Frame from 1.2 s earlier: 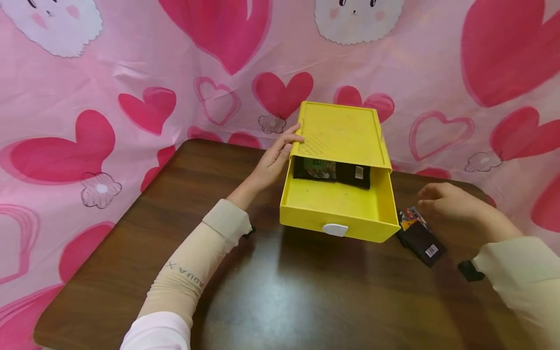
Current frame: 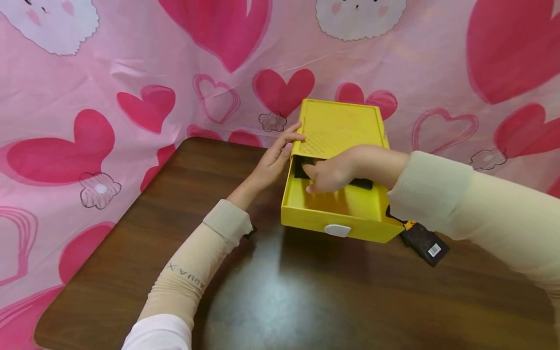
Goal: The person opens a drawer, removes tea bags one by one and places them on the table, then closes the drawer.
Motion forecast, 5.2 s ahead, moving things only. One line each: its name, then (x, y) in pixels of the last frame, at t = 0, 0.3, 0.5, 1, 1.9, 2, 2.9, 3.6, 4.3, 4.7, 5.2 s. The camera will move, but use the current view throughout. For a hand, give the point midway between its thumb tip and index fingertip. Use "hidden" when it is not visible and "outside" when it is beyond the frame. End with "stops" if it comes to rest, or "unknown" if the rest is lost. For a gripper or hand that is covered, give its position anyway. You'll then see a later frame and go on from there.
dark tea bag with green label: (303, 168) (306, 168) (307, 170) (320, 190) (319, 201) (320, 201) (321, 197) (354, 174) (412, 155) (433, 175) (409, 214)
right hand: (303, 180) (306, 175) (308, 177) (309, 185) (312, 196) (312, 194) (315, 191) (349, 158) (422, 139) (442, 165) (416, 209)

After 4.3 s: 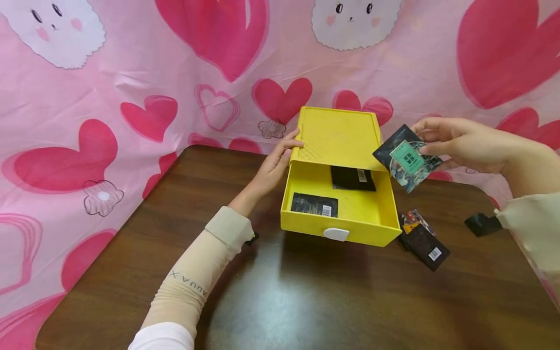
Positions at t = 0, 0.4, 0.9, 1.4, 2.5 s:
dark tea bag with green label: (407, 157) (428, 178) (407, 217) (406, 221) (410, 223)
right hand: (416, 142) (437, 168) (415, 211) (414, 213) (363, 149)

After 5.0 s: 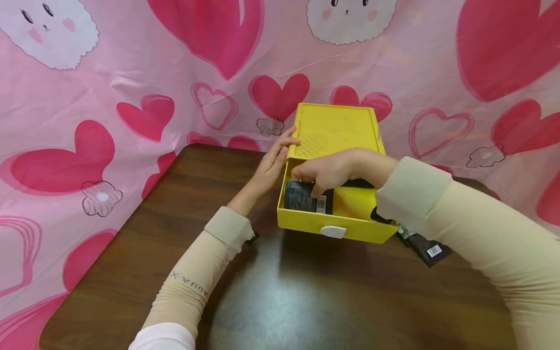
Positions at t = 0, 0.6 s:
black tea bag with barcode: (309, 198) (319, 190)
right hand: (304, 196) (315, 182)

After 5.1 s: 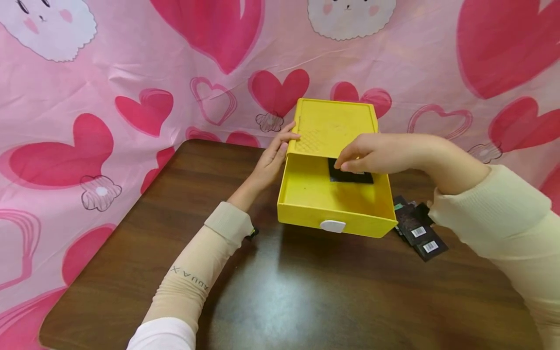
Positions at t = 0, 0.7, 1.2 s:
black tea bag with barcode: (351, 172) (351, 173) (339, 180)
right hand: (339, 171) (325, 179) (314, 192)

